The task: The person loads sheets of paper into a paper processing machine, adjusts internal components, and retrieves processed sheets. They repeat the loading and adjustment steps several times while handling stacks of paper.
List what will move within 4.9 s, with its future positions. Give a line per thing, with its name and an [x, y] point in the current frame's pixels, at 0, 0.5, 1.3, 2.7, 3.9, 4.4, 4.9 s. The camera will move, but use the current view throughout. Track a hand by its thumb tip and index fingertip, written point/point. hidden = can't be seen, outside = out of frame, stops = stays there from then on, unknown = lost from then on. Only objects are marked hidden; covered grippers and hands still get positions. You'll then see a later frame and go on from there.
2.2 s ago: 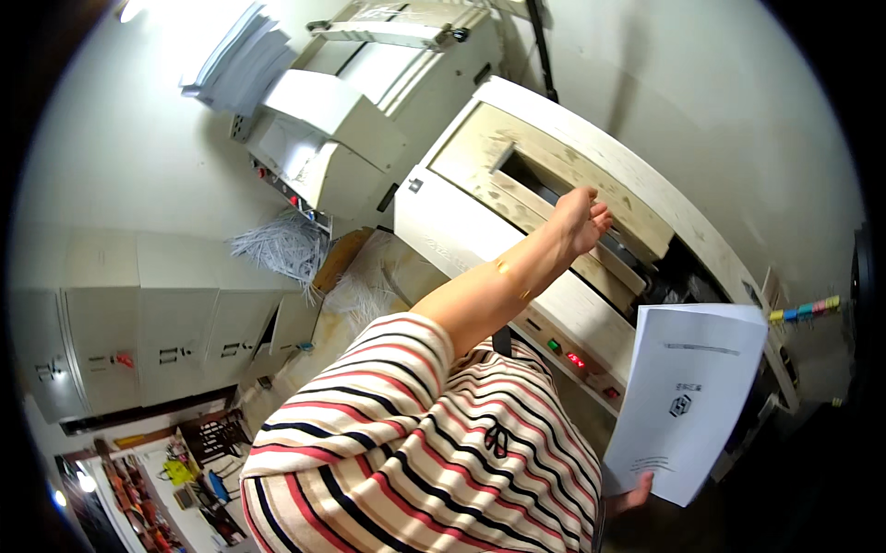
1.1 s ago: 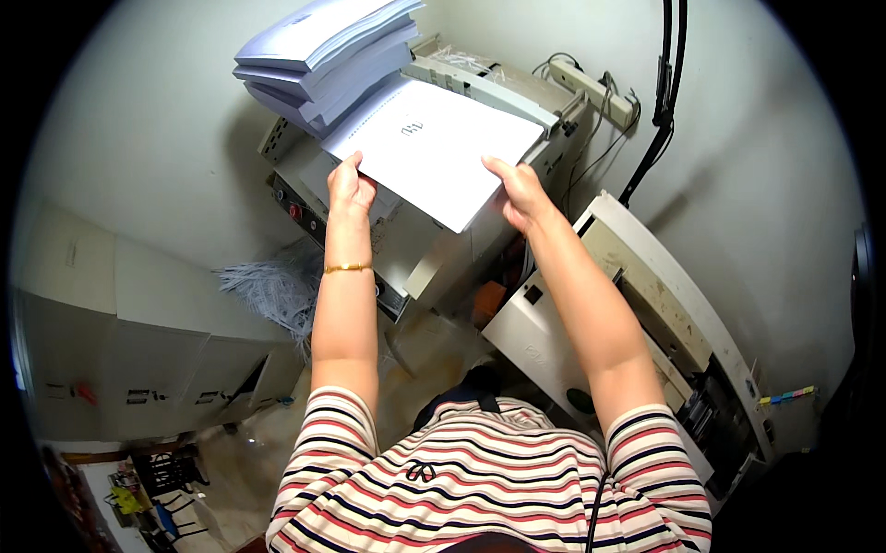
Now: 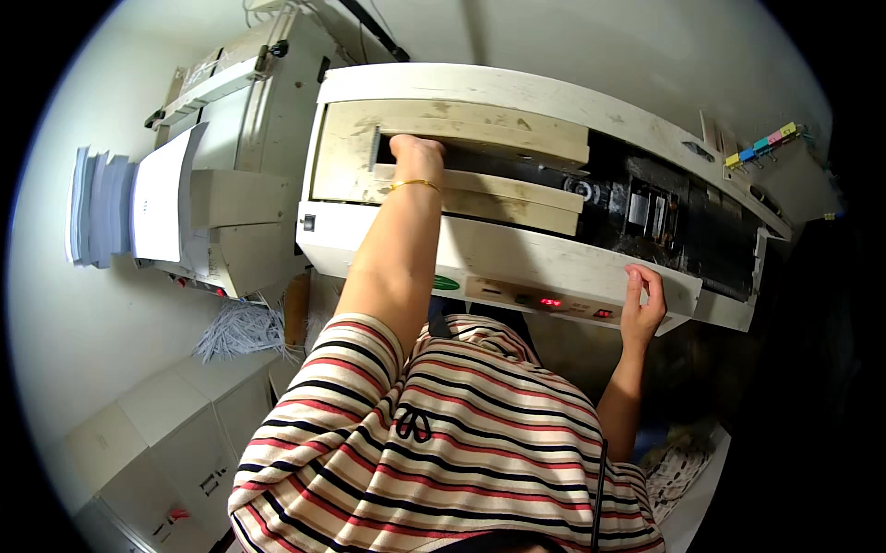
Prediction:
left hand: [394, 108]/[410, 87] [499, 154]/[516, 153] [390, 124]/[406, 116] [494, 126]/[523, 114] [496, 125]/[524, 115] [506, 123]/[530, 124] [499, 132]/[525, 128]
right hand: [636, 272]/[634, 267] [652, 260]/[650, 253] [654, 262]/[654, 255] [649, 259]/[650, 256] [645, 264]/[649, 260] stops

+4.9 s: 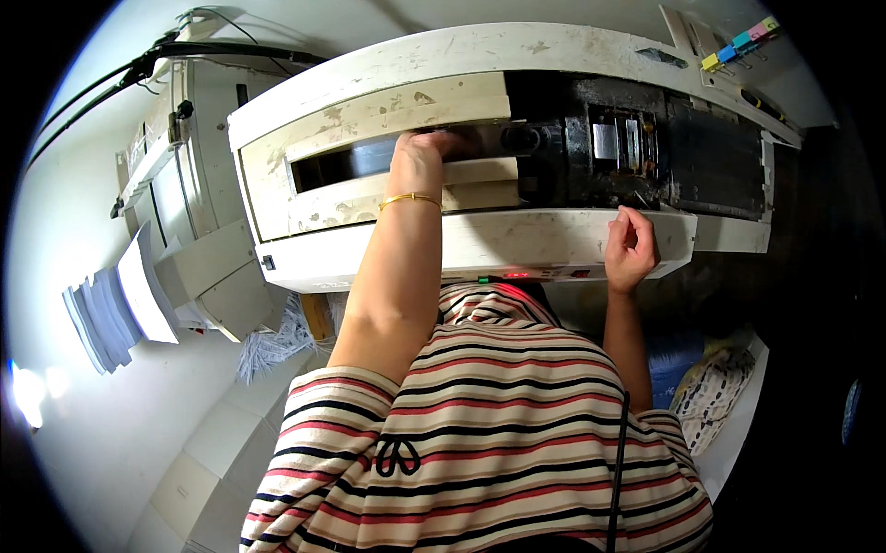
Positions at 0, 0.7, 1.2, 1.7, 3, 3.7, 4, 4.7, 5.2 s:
left hand: [418, 103]/[445, 87] [412, 99]/[431, 83] [353, 106]/[367, 93] [270, 174]/[276, 161] [365, 165]/[368, 165] [470, 139]/[472, 124] [464, 145]/[465, 137] [472, 151]/[485, 152] [462, 157]/[464, 149]
right hand: [619, 213]/[621, 208] [619, 215]/[619, 209] [617, 218]/[616, 213] [617, 215]/[616, 209] [457, 164]/[438, 153] [625, 207]/[634, 201] [628, 203]/[636, 197] [635, 205]/[642, 205] [636, 206]/[645, 207]

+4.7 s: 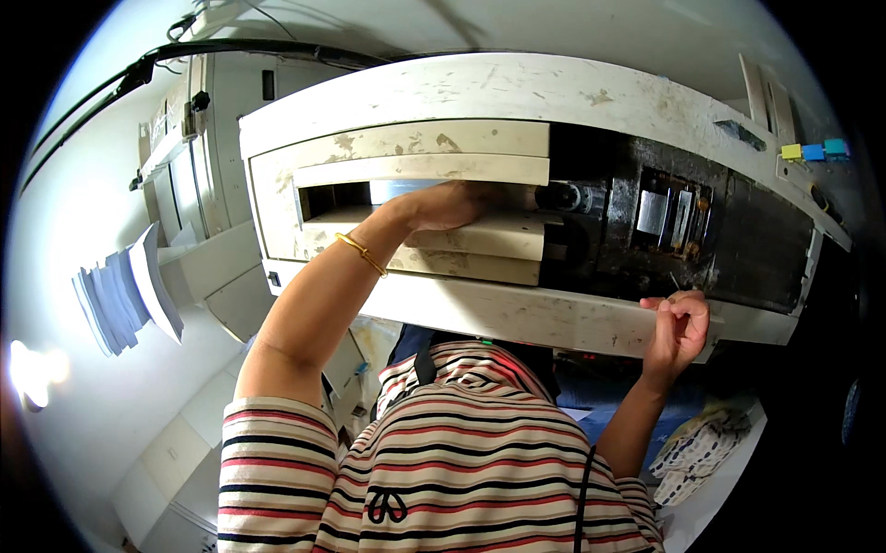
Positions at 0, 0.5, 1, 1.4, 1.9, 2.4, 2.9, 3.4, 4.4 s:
left hand: [501, 200]/[516, 201] [489, 200]/[495, 188] [493, 205]/[503, 192] [502, 206]/[520, 202] [504, 206]/[506, 193] [498, 204]/[503, 185] [497, 211]/[493, 201] [485, 214]/[489, 201] [512, 216]/[506, 208]
right hand: [665, 302]/[672, 307] [665, 306]/[675, 313] [663, 310]/[674, 318] [667, 309]/[677, 317] [667, 314]/[677, 321] [669, 321]/[679, 327] [669, 318]/[681, 328] stops

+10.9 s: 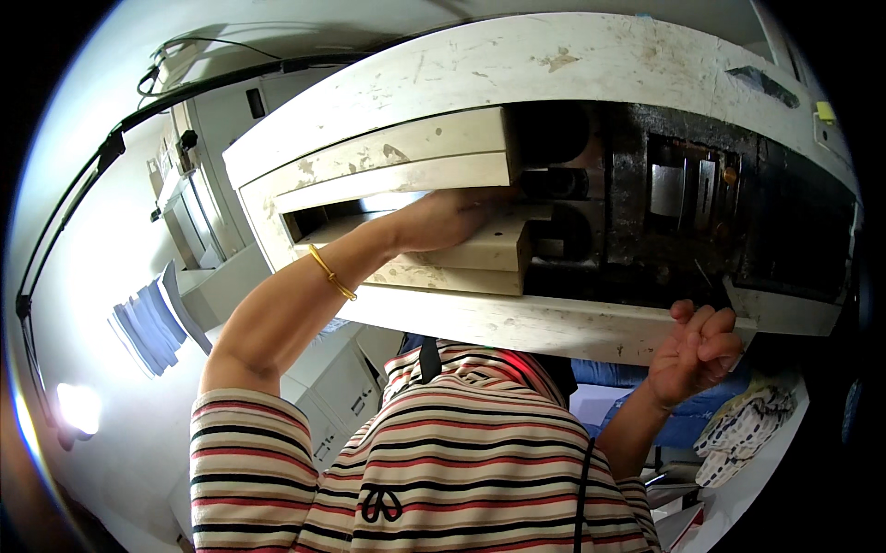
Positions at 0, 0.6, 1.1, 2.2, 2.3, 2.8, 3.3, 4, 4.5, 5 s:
left hand: [490, 210]/[513, 198] [493, 208]/[509, 194] [500, 195]/[514, 187] [361, 306]/[374, 294] [362, 318]/[372, 308] [365, 339]/[367, 333] [377, 348]/[380, 340] [389, 363]/[388, 359] [415, 370]/[399, 365] [426, 409]/[412, 398]
right hand: [687, 337]/[700, 352] [689, 338]/[699, 347] [684, 339]/[699, 347] [604, 201]/[611, 188] [601, 197]/[607, 187] [701, 153]/[702, 148] [706, 154]/[712, 148] [729, 149]/[719, 122] [738, 426]/[721, 413] [462, 417]/[463, 411]

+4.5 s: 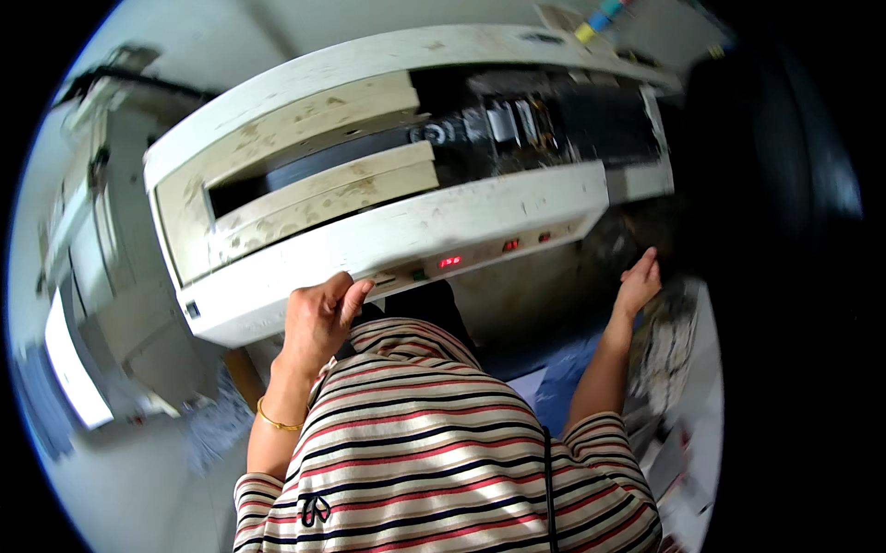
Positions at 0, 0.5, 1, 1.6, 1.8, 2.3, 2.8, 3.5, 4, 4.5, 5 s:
white paper stack with printed logo cover: [75, 359] [75, 359] [75, 359] [75, 359] [75, 359] [76, 364] [132, 358] [295, 301] [293, 273] [303, 258] [309, 253]
left hand: [369, 288]/[348, 302] [380, 395]/[359, 392] [397, 469]/[396, 463] [354, 487]/[343, 482] [299, 478]/[286, 471] [154, 429]/[150, 420] [127, 443]/[128, 416] [220, 357]/[207, 342] [238, 317]/[177, 250] [227, 304]/[176, 256] [217, 310]/[192, 280]
right hand: [648, 250]/[630, 260] [408, 459]/[405, 455] [363, 478]/[360, 472] [430, 449]/[428, 450] [426, 418]/[424, 416] [99, 351]/[107, 343] [150, 398]/[142, 352] [421, 268]/[447, 220] [415, 227]/[433, 167] [410, 237]/[414, 191] [384, 254]/[409, 207]

